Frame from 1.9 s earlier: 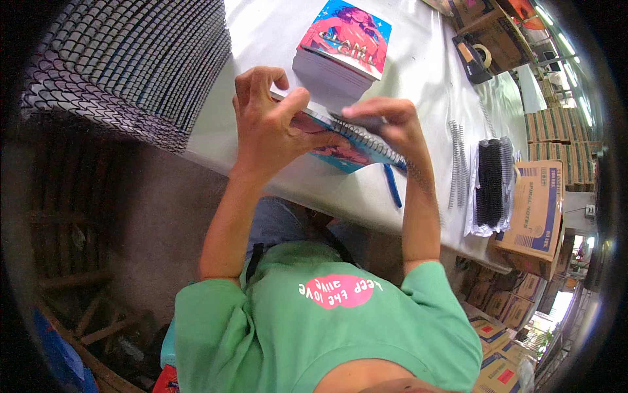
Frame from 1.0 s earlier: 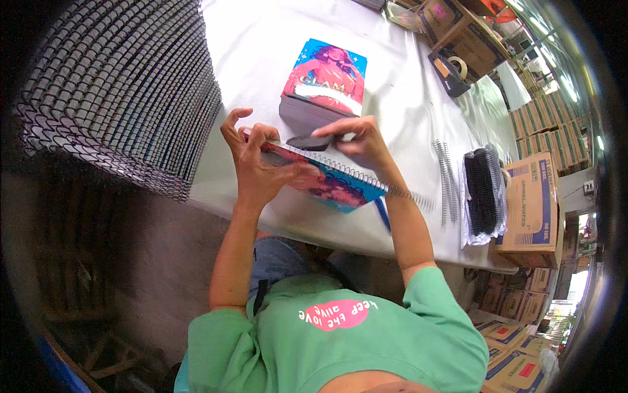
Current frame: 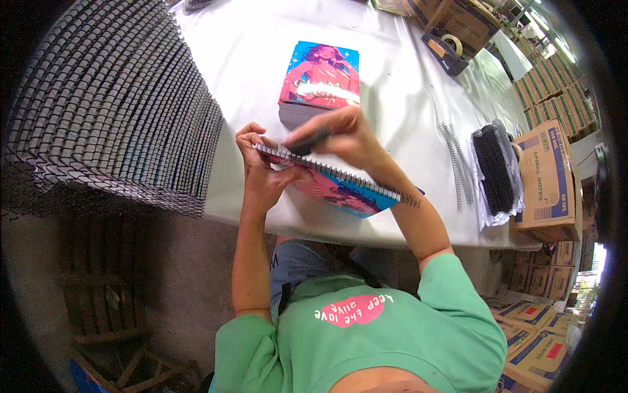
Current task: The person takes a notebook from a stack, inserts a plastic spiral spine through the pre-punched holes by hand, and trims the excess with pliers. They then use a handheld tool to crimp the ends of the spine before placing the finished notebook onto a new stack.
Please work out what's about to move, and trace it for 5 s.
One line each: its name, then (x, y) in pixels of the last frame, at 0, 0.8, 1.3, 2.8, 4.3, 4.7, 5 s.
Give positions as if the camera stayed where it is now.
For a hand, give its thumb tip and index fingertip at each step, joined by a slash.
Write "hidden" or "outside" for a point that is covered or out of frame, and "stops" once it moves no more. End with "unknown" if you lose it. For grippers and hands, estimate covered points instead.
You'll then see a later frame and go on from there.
pink and blue Glam Girl notebook: (332, 189) (314, 155) (318, 143) hidden (55, 42) (55, 42) hidden
pink and blue Glam Girl notebook: (322, 74) (322, 74) (322, 74) (322, 74) (322, 74) (353, 77) (360, 107)
black handheld pad tool: (308, 141) (410, 138) stops
blue-handled pliers: (420, 192) (399, 185) (336, 203) (399, 194) stops
black spiral coil: (339, 174) (311, 131) (318, 125) hidden hidden hidden hidden
left hand: (310, 172)/(263, 143) (293, 166)/(282, 149) (299, 170)/(288, 148) unknown
right hand: (306, 150)/(288, 137) (394, 198)/(400, 174) (330, 218)/(317, 184) unknown

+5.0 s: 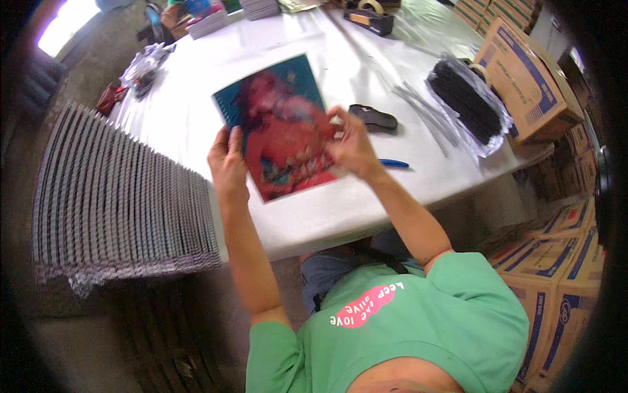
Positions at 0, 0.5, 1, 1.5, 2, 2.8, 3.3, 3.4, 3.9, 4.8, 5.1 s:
pink and blue Glam Girl notebook: (280, 128) (293, 190) (286, 193) (290, 192) (290, 191) (291, 188) (292, 183) (293, 183) (294, 180) (290, 183) (290, 183)
black handheld pad tool: (374, 119) (374, 119) (374, 119) (374, 119) (374, 119) (374, 119) (374, 119) (374, 119) (359, 114) (380, 171) (321, 154)
black spiral coil: hidden (414, 93) (384, 147) (364, 145) (363, 158) (356, 161) (359, 163) (382, 169) (375, 165) (364, 180) (357, 173)
left hand: (237, 128)/(227, 124) (301, 185)/(306, 163) (316, 183)/(310, 162) (323, 178)/(309, 167) (334, 173)/(310, 177) (339, 173)/(312, 185) (337, 172)/(311, 174) (336, 173)/(310, 170) (333, 177)/(311, 173) (341, 187)/(305, 183) (338, 186)/(297, 164)
right hand: (312, 139)/(320, 120) (426, 100)/(417, 79) (363, 151)/(349, 136) (354, 157)/(342, 148) (354, 162)/(345, 156) (356, 164)/(343, 158) (354, 163)/(336, 147) (355, 165)/(339, 133) (360, 131)/(353, 122) (352, 157)/(342, 159) (341, 149)/(331, 151)

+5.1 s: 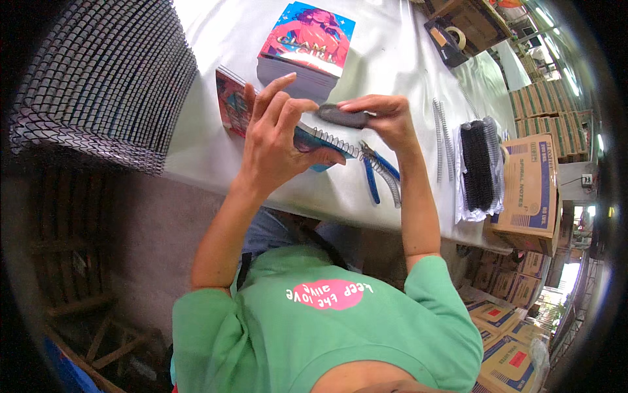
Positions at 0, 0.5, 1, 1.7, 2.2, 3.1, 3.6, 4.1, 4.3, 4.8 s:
pink and blue Glam Girl notebook: (280, 125) (290, 132) (326, 159) (325, 150) (328, 147) (312, 120) (295, 80) (306, 86) (293, 100) (394, 101)
black handheld pad tool: (342, 115) (371, 97) (375, 152) (326, 103) (336, 89) (400, 109) stops
blue-handled pliers: (374, 168) (374, 168) (374, 168) (374, 168) (374, 168) (368, 167) (321, 168) (304, 189) (332, 165) (379, 174)
black spiral coil: (368, 157) (356, 142) (378, 165) (357, 137) (346, 130) (325, 93) (298, 75) (309, 81) (301, 71) (416, 29)
left hand: (336, 158)/(314, 109) (302, 128)/(262, 86) (337, 153)/(295, 123) (329, 142)/(288, 106) (321, 131)/(266, 80) (280, 107)/(274, 93) (275, 121)/(263, 91) (274, 129)/(264, 101) (238, 105)/(206, 80) (171, 101)/(149, 67)
right hand: (363, 124)/(353, 120) (357, 116)/(349, 94) (384, 134)/(374, 128) (349, 108)/(340, 97) (332, 108)/(320, 94) (365, 175)/(382, 151) (314, 177)/(312, 139) (310, 175)/(283, 153) (328, 181)/(327, 147) (408, 129)/(420, 95)

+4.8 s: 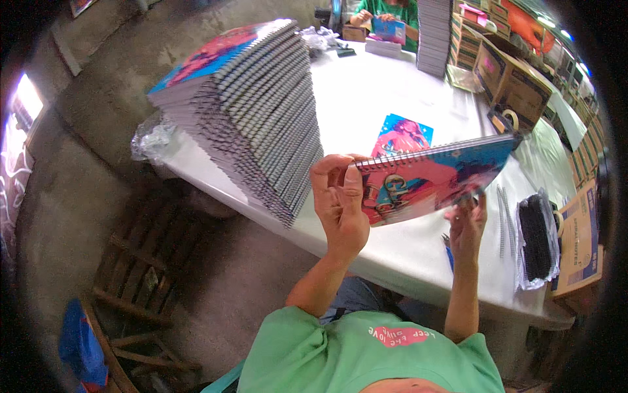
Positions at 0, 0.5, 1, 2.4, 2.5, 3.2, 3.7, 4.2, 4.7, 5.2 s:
pink and blue Glam Girl notebook: (432, 180) (197, 15) (218, 52) hidden hidden hidden hidden hidden hidden hidden
pink and blue Glam Girl notebook: (403, 138) (403, 138) (403, 138) (418, 156) (420, 163) (409, 219) (404, 219) (394, 219) (392, 223) (389, 223)
black spiral coil: (437, 149) (321, 83) (246, 58) hidden hidden hidden hidden hidden hidden hidden
black spiral coil: hidden hidden hidden hidden hidden hidden hidden (464, 249) (465, 232) (454, 230)
black spiral coil: hidden hidden hidden (503, 217) (503, 217) (470, 223) (483, 223) stops
black spiral coil: hidden hidden hidden (511, 213) (511, 213) (511, 213) (482, 198) (488, 209) stops
left hand: (353, 174)/(343, 158) (130, 5)/(128, 4) (138, 83)/(163, 69) (396, 140)/(398, 134) (397, 148)/(400, 140) (414, 217)/(424, 196) (416, 217)/(424, 197) (409, 222)/(423, 205) (407, 230)/(424, 216) (419, 229)/(420, 214)
right hand: (463, 206)/(473, 181) outside (277, 8)/(287, 11) (461, 188)/(464, 169) (473, 190)/(478, 174) (463, 224)/(465, 206) (479, 205)/(480, 190) (461, 229)/(467, 209) (457, 229)/(450, 216) (451, 224)/(441, 224)

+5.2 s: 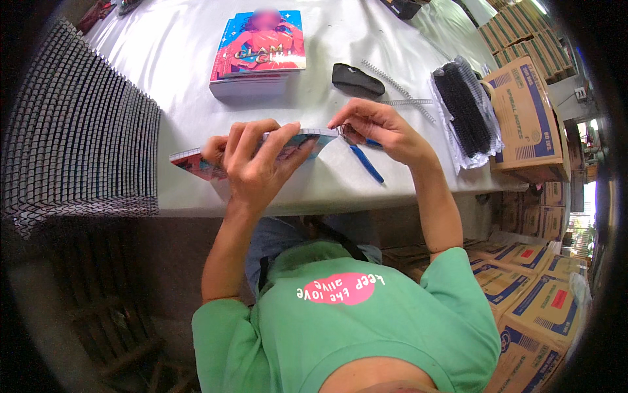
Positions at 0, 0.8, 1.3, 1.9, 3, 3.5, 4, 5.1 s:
pink and blue Glam Girl notebook: (257, 154) (250, 164) (249, 163) (252, 166) (250, 162) (247, 168) (251, 166) (244, 164)
black handheld pad tool: (357, 81) (357, 81) (357, 81) (357, 81) (357, 81) (358, 68) (359, 165) (310, 156)
black spiral coil: (355, 133) (389, 135) (383, 155) (350, 152) (344, 153) (359, 158) (342, 173) (356, 161)
left hand: (302, 145)/(294, 128) (298, 181)/(299, 184) (300, 173)/(286, 176) (309, 160)/(303, 139) (314, 161)/(289, 153) (312, 165)/(271, 156) (306, 165)/(269, 163) (305, 161)/(247, 133)
right hand: (349, 126)/(333, 129) (355, 165)/(340, 162) (358, 179)/(338, 168) (325, 152)/(329, 142) (341, 156)/(328, 144) (370, 83)/(358, 65) (356, 152)/(346, 152) (321, 134)/(303, 130)

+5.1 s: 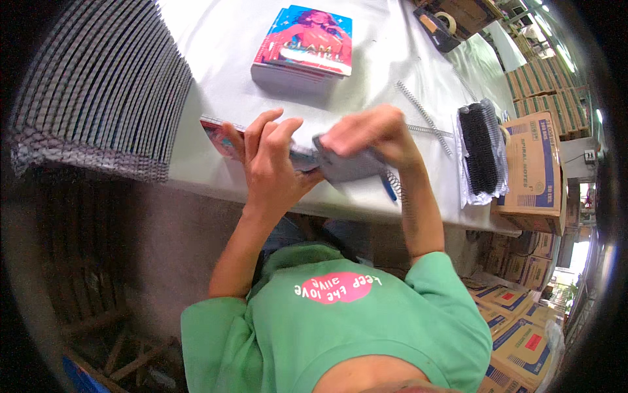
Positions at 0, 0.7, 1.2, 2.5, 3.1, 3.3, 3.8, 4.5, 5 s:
pink and blue Glam Girl notebook: (280, 152) (316, 157) (316, 163) (309, 109) (326, 104) (326, 104) (319, 106) hidden hidden
black handheld pad tool: (348, 160) (311, 125) (290, 106) (294, 113) stops
blue-handled pliers: (389, 187) (389, 187) hidden (384, 168) (355, 183) (345, 210) (386, 176) stops
black spiral coil: (388, 175) (349, 148) (335, 150) (309, 101) (332, 100) (333, 98) (330, 58) outside hidden
left hand: (338, 164)/(294, 122) (311, 157)/(262, 135) (300, 154)/(235, 115) (264, 130)/(251, 121) (311, 140)/(306, 117) (307, 144)/(305, 126) (229, 106)/(208, 71) unknown
right hand: (358, 143)/(346, 134) (328, 133)/(311, 126) (319, 124)/(302, 109) (378, 178)/(393, 155) (340, 202)/(338, 165) (353, 202)/(323, 174) (375, 170)/(398, 142) unknown

